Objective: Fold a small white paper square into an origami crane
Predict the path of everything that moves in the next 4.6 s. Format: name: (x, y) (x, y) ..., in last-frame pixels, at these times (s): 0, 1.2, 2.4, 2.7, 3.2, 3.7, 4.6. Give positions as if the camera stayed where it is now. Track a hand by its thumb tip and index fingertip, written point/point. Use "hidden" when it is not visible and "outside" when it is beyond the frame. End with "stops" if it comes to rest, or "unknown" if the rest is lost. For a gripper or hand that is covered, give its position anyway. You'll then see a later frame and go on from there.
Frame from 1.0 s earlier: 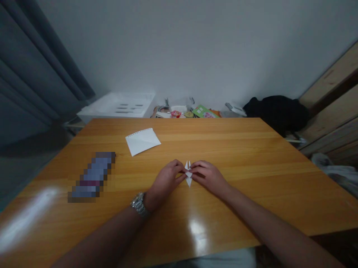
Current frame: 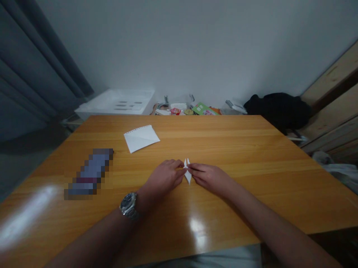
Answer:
left hand: (184, 175)/(185, 173) (184, 178)/(187, 173) (191, 183)/(194, 175) (185, 170)/(187, 167) (186, 168)/(188, 163) (185, 164)/(183, 161) (185, 162)/(184, 165)
right hand: (195, 176)/(186, 172) (195, 181)/(186, 172) (194, 170)/(193, 169) (192, 171)/(193, 166) (191, 173)/(191, 165) (185, 172)/(186, 171) (192, 163)/(183, 175)

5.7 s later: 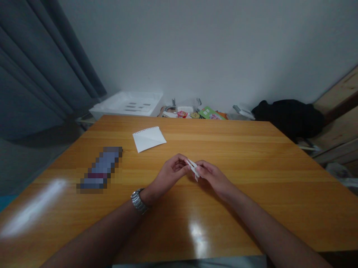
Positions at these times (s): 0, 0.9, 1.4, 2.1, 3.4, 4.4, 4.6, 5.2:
white origami crane: (194, 169) (198, 177) (198, 174) (200, 168) (203, 169) (199, 168) (199, 169) (194, 167)
left hand: (193, 167)/(189, 165) (190, 168)/(189, 166) (190, 171)/(190, 170) (192, 168)/(191, 167) (194, 170)/(192, 170) (192, 168)/(190, 166) (193, 168)/(191, 168) (187, 162)/(186, 164)

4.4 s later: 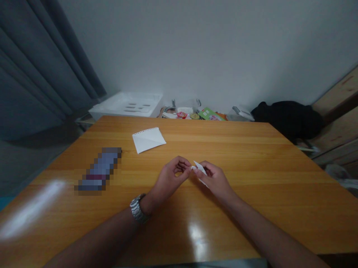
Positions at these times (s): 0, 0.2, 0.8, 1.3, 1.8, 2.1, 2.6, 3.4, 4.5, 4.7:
white origami crane: (199, 169) (199, 170) (194, 168) (195, 168) (194, 167) (194, 167) (193, 167) stops
left hand: (192, 169)/(190, 167) (193, 169)/(191, 169) (188, 163)/(186, 166) (191, 166)/(188, 169) (195, 170)/(190, 168) (194, 170)/(190, 169) (192, 169)/(189, 168) (194, 169)/(190, 171) (191, 169)/(188, 166) (193, 172)/(189, 168)

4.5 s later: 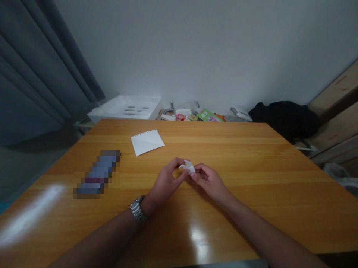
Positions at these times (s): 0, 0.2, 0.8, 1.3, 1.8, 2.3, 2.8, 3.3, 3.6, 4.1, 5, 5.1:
white origami crane: (188, 167) (190, 168) (192, 170) (191, 169) (191, 167) (191, 167) (189, 174) (192, 174) (192, 173) (197, 163) (221, 147) (221, 147)
left hand: (189, 170)/(187, 167) (191, 173)/(187, 170) (190, 170)/(188, 174) (187, 167)/(185, 173) (186, 165)/(183, 173) (186, 165)/(183, 172) (184, 165)/(184, 165) (182, 160)/(183, 162) (186, 165)/(184, 167) (183, 164)/(182, 163) (183, 168)/(184, 170) (183, 168)/(184, 170)
right hand: (191, 174)/(191, 174) (193, 171)/(193, 173) (195, 169)/(196, 171) (196, 167)/(197, 174) (198, 165)/(200, 173) (198, 165)/(200, 173) (197, 170)/(194, 164) (196, 168)/(198, 169) (198, 168)/(197, 168) (204, 160)/(204, 161) (225, 146)/(227, 146) (228, 145)/(229, 145)

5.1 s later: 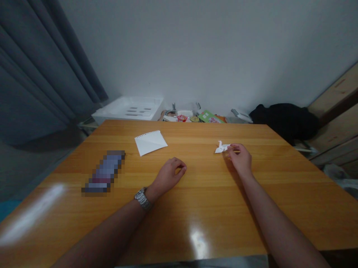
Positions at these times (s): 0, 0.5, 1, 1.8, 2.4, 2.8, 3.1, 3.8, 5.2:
white square notebook sheet: (150, 142) (150, 142) (150, 142) (151, 140) (151, 140) (151, 141) (151, 139) (181, 160) (186, 176)
left hand: (185, 168)/(186, 170) (184, 167)/(185, 169) (184, 166)/(184, 169) (158, 150)/(157, 144) (155, 147)/(156, 145) (156, 147)/(156, 145) (153, 143)/(153, 143) (178, 168)/(179, 165) (188, 178)/(185, 162)
right hand: (229, 146)/(230, 146) (199, 165)/(197, 162) (197, 170)/(192, 163) (196, 171)/(191, 163) (196, 171)/(191, 163) (197, 171)/(192, 163) (197, 171)/(192, 163) (203, 159)/(198, 156) (198, 169)/(196, 160)

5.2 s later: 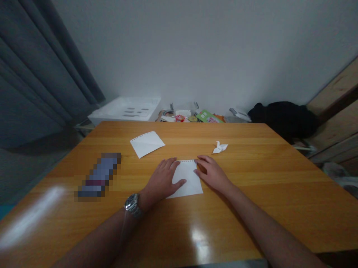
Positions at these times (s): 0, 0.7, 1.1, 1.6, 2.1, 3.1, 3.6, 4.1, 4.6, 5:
white square notebook sheet: (183, 178) (179, 184) (176, 182) (177, 177) (178, 176) (187, 175) (187, 174) (187, 174) (187, 173) (186, 169)
tiny white paper scrap: hidden hidden (190, 165) (202, 157) (203, 141) stops
left hand: (186, 180)/(182, 163) (185, 183)/(189, 170) (182, 182)/(187, 169) (183, 178)/(187, 165) (178, 174)/(180, 165) (182, 177)/(181, 162) (183, 178)/(181, 161) (186, 196)/(188, 172) (186, 188)/(187, 172) (183, 180)/(184, 177)
right hand: (196, 170)/(194, 161) (197, 170)/(191, 165) (197, 170)/(192, 166) (206, 161)/(202, 158) (211, 159)/(211, 161) (189, 183)/(187, 163) (193, 179)/(194, 160) (193, 179)/(193, 159) (193, 193)/(189, 179) (194, 191)/(191, 182)

